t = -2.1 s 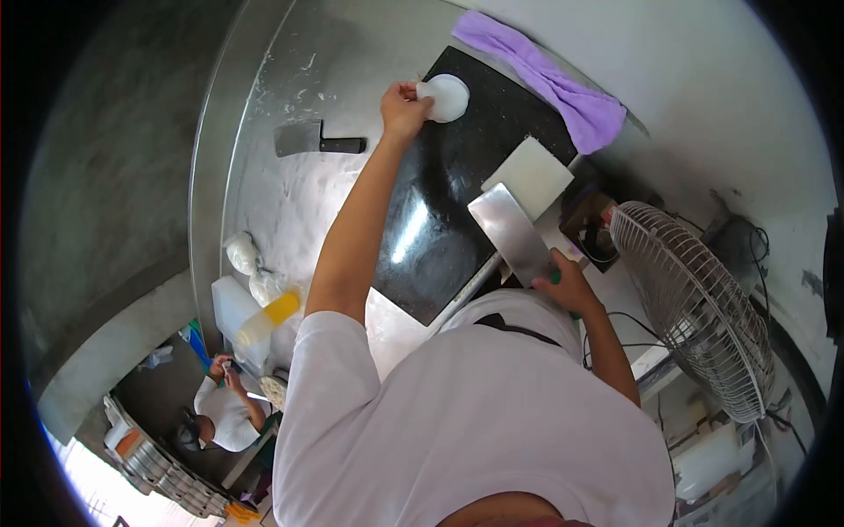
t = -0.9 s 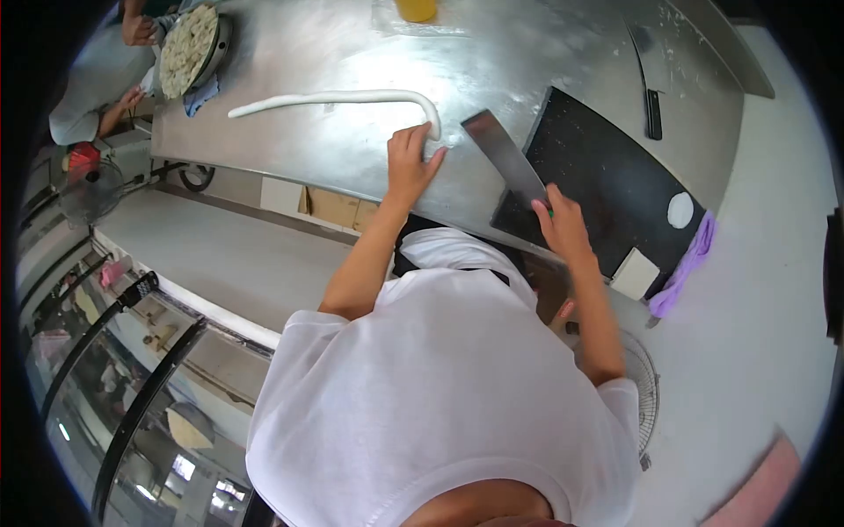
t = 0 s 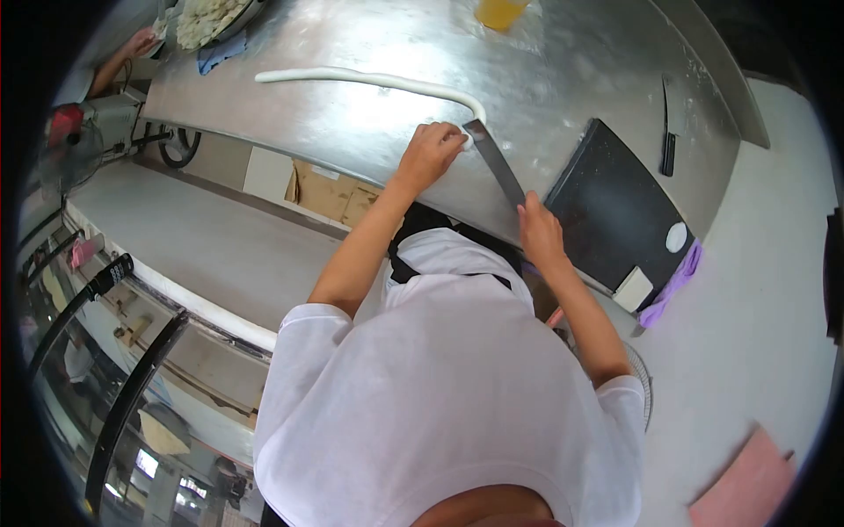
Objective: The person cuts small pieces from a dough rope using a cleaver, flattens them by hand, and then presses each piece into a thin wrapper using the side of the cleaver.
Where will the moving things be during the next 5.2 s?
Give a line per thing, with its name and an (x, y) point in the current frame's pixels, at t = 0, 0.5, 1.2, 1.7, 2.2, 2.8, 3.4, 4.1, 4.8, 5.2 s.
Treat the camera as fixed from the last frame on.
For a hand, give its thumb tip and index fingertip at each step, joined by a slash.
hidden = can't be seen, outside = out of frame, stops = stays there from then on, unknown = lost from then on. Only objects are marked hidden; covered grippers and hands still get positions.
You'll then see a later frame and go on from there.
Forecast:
green-handled steel cleaver: (497, 165) (555, 204) (551, 327) (548, 343) (633, 326) (611, 292) (534, 331) (588, 250) (601, 250) (612, 258)
white dough piece: (466, 140) (465, 140) (599, 263) (597, 261) hidden hidden hidden hidden (599, 264) (599, 264)
left hand: (460, 148)/(460, 140) (460, 143)/(460, 127) (591, 258)/(594, 253) (584, 243)/(606, 233) (600, 281)/(627, 258) (595, 292)/(615, 264) (602, 277)/(626, 262) (588, 272)/(627, 262) (595, 272)/(631, 279) (604, 287)/(637, 288)
right hand: (520, 204)/(527, 200) (546, 238)/(557, 237) (523, 336)/(524, 339) (529, 350)/(526, 352) (620, 331)/(616, 325) (602, 301)/(592, 304) (519, 334)/(508, 338) (559, 270)/(574, 276) (578, 260)/(581, 269) (582, 262)/(591, 275)

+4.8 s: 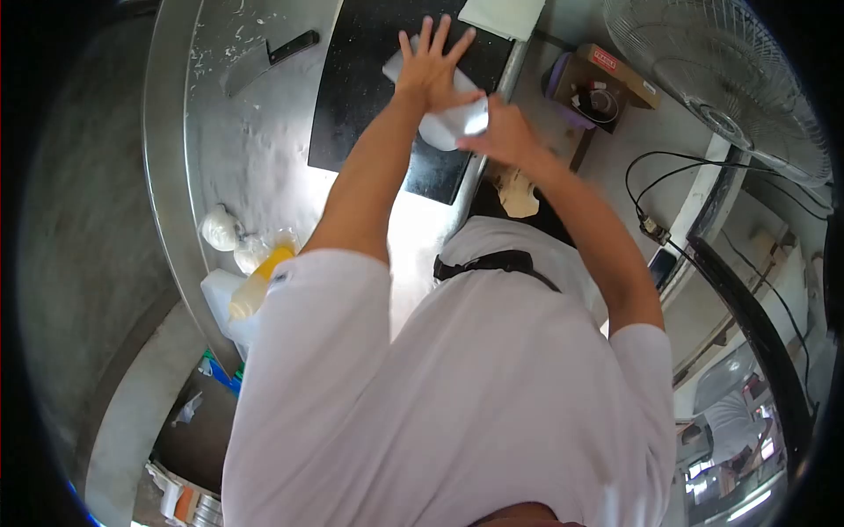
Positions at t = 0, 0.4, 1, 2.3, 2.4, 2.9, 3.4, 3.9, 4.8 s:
green-handled steel cleaver: (442, 101) (449, 78) (451, 125) (472, 100) (472, 89) (454, 81) (461, 66) (491, 74) (495, 199)
white dough piece: (437, 133) (437, 133) (437, 133) (437, 133) (437, 133) (437, 133) (437, 133) (437, 133) (400, 95)
left hand: (481, 89)/(473, 28) (493, 81)/(481, 16) (492, 126)/(485, 63) (507, 90)/(468, 26) (508, 78)/(464, 15) (486, 81)/(476, 13) (493, 72)/(495, 4) (461, 96)/(492, 65) (388, 92)/(386, 89)
right hand: (460, 140)/(485, 107) (467, 123)/(493, 85) (484, 171)/(501, 127) (516, 131)/(516, 89) (516, 116)/(514, 77) (488, 118)/(502, 77) (485, 100)/(501, 58) (486, 72)/(505, 41) (519, 241)/(529, 220)

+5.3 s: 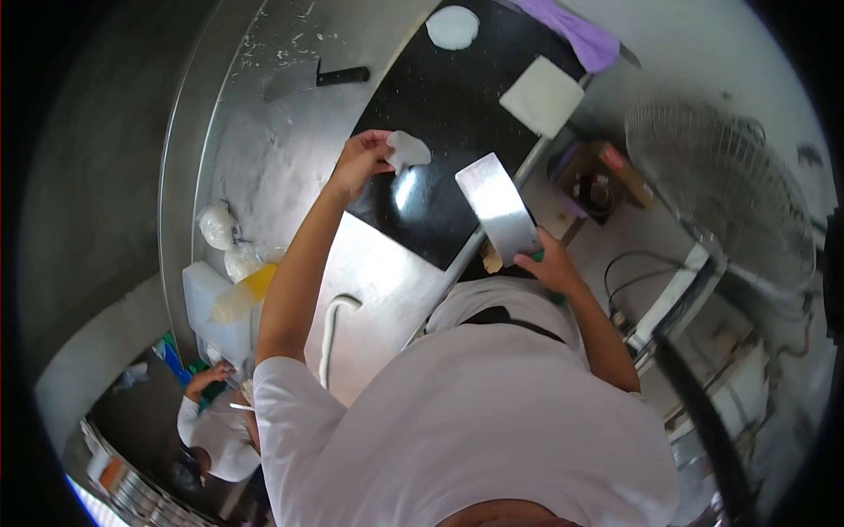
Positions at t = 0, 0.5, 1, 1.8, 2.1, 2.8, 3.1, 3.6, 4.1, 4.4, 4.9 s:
green-handled steel cleaver: (500, 211) (520, 158) (510, 143) (368, 282) (361, 306) (466, 210) (577, 219) (596, 134) (566, 89) (573, 145) (486, 210)
white dough piece: (407, 150) (459, 21) (452, 31) (452, 31) (452, 31) (452, 31) (452, 31) (452, 31) (452, 31) hidden hidden
white dough piece: hidden hidden hidden hidden (361, 323) (377, 248) (458, 200) stops
left hand: (391, 146)/(395, 135) (439, 21)/(432, 17) (412, 41)/(395, 42) (362, 322)/(353, 327) (369, 326)/(355, 326) (379, 244)/(367, 238) (457, 199)/(459, 180) (508, 176)/(488, 130) (514, 196)/(489, 153) (500, 153)/(482, 121) (467, 137)/(427, 103)
right hand: (518, 254)/(530, 236) (551, 195)/(557, 177) (546, 177)/(547, 157) (395, 274)/(389, 260) (378, 294)/(371, 284) (485, 249)/(495, 225) (570, 263)/(576, 259) (595, 168)/(588, 168) (566, 112)/(571, 121) (572, 169)/(578, 185) (501, 237)/(513, 233)

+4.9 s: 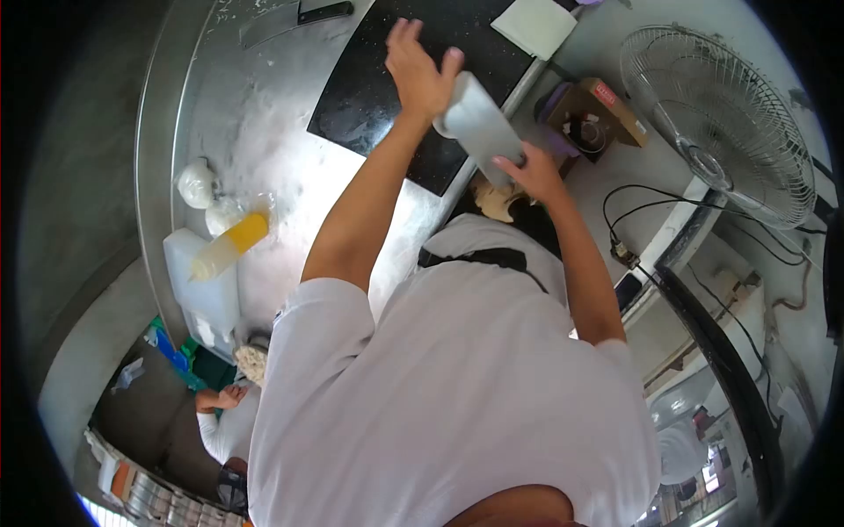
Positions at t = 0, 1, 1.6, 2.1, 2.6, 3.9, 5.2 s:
green-handled steel cleaver: (483, 129) (467, 77) (460, 102) (467, 117) (478, 100) (466, 85) (459, 161)
left hand: (462, 50)/(419, 20) (503, 87)/(511, 23) (495, 117)/(514, 58) (501, 129)/(511, 67) (511, 104)/(505, 38) (488, 90)/(508, 35) (453, 102)/(463, 94)
right hand: (501, 154)/(512, 153) (481, 122)/(510, 95) (471, 153)/(502, 125) (490, 163)/(510, 126) (507, 142)/(524, 103) (485, 130)/(508, 97) (483, 194)/(498, 179)

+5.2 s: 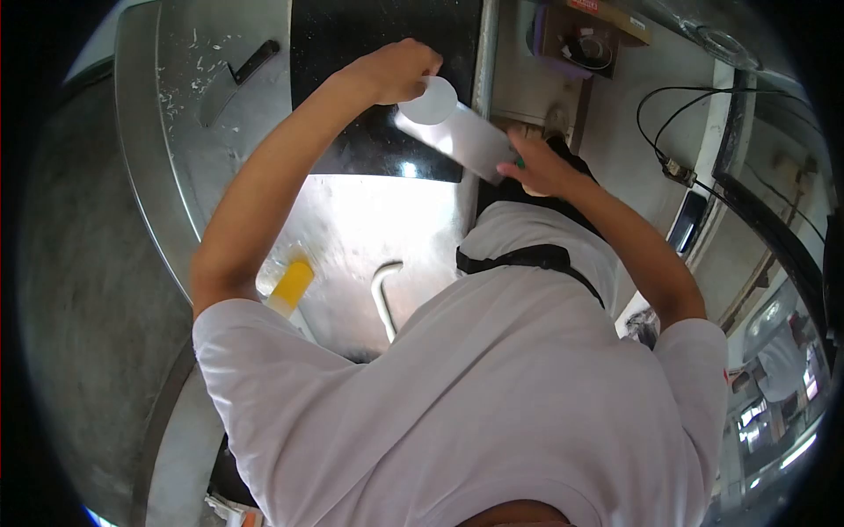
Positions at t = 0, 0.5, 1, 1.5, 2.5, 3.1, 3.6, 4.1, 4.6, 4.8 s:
green-handled steel cleaver: (460, 138) (492, 120) (456, 59) (452, 37) (405, 274) (403, 262) (542, 31) outside outside outside
long white dough rope: (381, 304) (381, 304) (381, 304) (385, 313) (388, 319) (398, 300) stops
white dough piece: (427, 100) (355, 100) outside stops
white dough piece: hidden hidden hidden hidden (419, 284) (416, 288) (434, 111) (439, 105) stops
left hand: (419, 83)/(426, 70) (338, 96)/(337, 99) outside (288, 2)/(278, 13) (428, 288)/(415, 296) (412, 293)/(409, 301) (427, 109)/(423, 98) (447, 47)/(401, 21) (463, 58)/(407, 45) (466, 57)/(415, 45)
right hand: (501, 162)/(510, 140) (534, 159)/(542, 137) (513, 68)/(508, 50) (511, 45)/(501, 27) (413, 251)/(400, 242) (432, 248)/(419, 233) (574, 92)/(579, 70) (567, 41)/(569, 31) outside outside

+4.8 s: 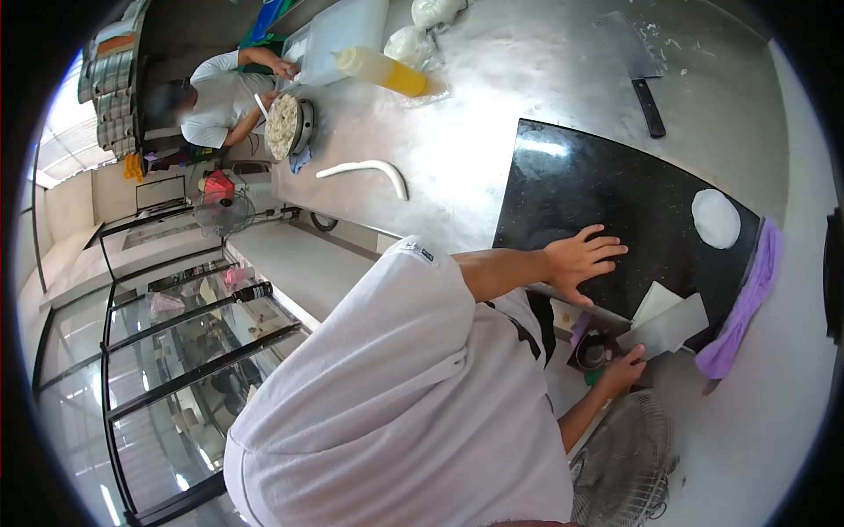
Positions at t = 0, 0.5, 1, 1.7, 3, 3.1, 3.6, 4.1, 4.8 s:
green-handled steel cleaver: (665, 329) (590, 383) (544, 263) (570, 266) (578, 277) (590, 280) (605, 284) (626, 278) (534, 272)
left hand: (586, 302)/(608, 264) (630, 289)/(652, 258) (560, 292)/(600, 259) (559, 299)/(613, 299) (574, 316)/(631, 306) (589, 316)/(644, 304) (607, 319)/(665, 304) (626, 303)/(676, 311) (572, 268)/(575, 273)
right hand: (646, 346)/(638, 351) (560, 389)/(549, 389) (522, 290)/(542, 296) (531, 284)/(566, 300) (538, 303)/(577, 308) (553, 308)/(591, 317) (576, 311)/(611, 319) (604, 307)/(623, 314) (511, 295)/(534, 301)

